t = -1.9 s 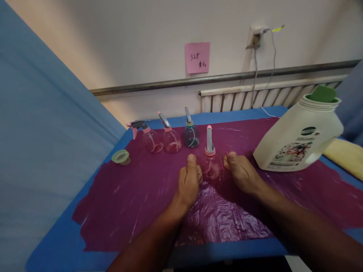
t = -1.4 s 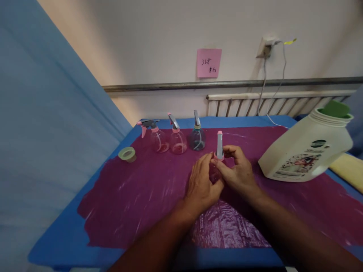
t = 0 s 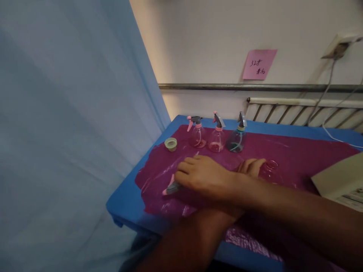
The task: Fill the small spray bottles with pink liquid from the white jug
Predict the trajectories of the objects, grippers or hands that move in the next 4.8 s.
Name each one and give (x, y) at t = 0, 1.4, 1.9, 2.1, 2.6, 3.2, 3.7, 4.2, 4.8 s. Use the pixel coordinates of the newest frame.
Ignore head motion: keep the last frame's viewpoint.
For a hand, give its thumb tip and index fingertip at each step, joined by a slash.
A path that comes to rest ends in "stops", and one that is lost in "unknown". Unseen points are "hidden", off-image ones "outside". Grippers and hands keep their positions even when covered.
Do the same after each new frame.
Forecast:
clear pink spray bottle: (270, 173) (264, 168) (262, 170) (263, 172) (262, 170) (265, 170) stops
pink and grey spray head: (173, 188) (167, 177) stops
white jug with green spout: (344, 184) (344, 184) (344, 184) outside outside outside outside outside outside
left hand: (266, 184)/(267, 161) (268, 177)/(257, 151) (266, 181)/(252, 153) (266, 183)/(252, 154) (266, 181)/(253, 155) (266, 182)/(256, 155) (265, 180)/(257, 153) stops
right hand: (178, 182)/(179, 183) outside outside unknown

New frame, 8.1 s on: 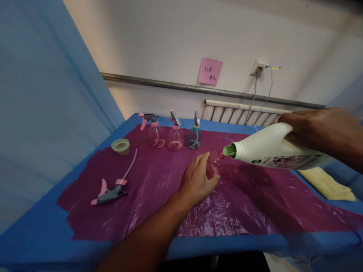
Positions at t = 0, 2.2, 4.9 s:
white jug with green spout: (278, 149) (278, 149) (268, 146)
right hand: (288, 130)/(282, 129) (288, 130)/(280, 129) (129, 196)/(128, 197)

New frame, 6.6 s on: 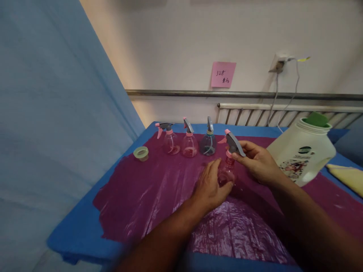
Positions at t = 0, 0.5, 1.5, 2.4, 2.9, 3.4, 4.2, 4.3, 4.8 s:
right hand: (230, 155)/(229, 149) (232, 161)/(227, 153) (224, 162)/(235, 149) (229, 160)/(238, 138) (231, 160)/(238, 138) (233, 160)/(240, 139) (231, 162)/(239, 139) (230, 162)/(239, 140) (227, 163)/(239, 145)

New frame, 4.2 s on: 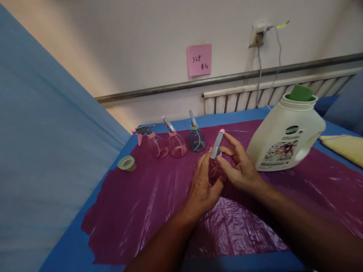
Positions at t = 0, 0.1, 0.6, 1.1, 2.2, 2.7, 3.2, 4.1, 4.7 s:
clear pink spray bottle: (216, 169) (217, 170) (215, 170) (216, 164) (217, 140) stops
pink and grey spray head: (217, 144) (218, 145) (218, 144) (219, 131) (223, 115) stops
clear teal spray bottle: (196, 141) (196, 141) (196, 141) (196, 141) (196, 141) (196, 141) (196, 141) (216, 167) (219, 172)
green and grey spray head: (193, 119) (193, 119) (193, 119) (193, 119) (193, 119) (193, 119) (193, 119) (214, 141) (219, 152)
left hand: (222, 178)/(212, 152) (222, 178)/(213, 152) (223, 176)/(210, 151) (218, 175)/(203, 151) (218, 177)/(219, 160) (217, 176)/(217, 160) (219, 176)/(219, 161) (224, 175)/(205, 151) (229, 180)/(216, 156)
right hand: (218, 160)/(223, 133) (217, 159)/(223, 133) (215, 161)/(225, 138) (214, 143)/(219, 138) (225, 137)/(229, 117) (250, 155)/(251, 155) (217, 140)/(216, 128) (210, 156)/(215, 136) (222, 166)/(224, 140)

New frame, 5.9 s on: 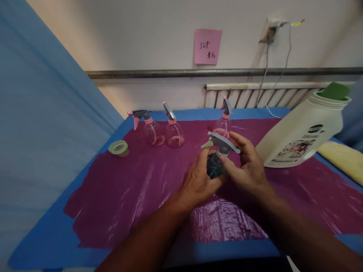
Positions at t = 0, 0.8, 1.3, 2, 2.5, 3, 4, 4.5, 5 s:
white jug with green spout: (302, 133) (302, 133) (302, 133) (302, 133) (302, 133) (302, 133) (299, 134) (298, 135) (292, 144)
green and grey spray head: (222, 143) (228, 140) (177, 167) (103, 207) (114, 207) (120, 197) stops
left hand: (226, 175)/(214, 148) (227, 176)/(211, 145) (232, 181)/(220, 154) (233, 186)/(220, 156) (234, 187)/(219, 155) (223, 176)/(217, 152) (218, 170)/(211, 146) (218, 173)/(211, 148) (217, 174)/(213, 148)

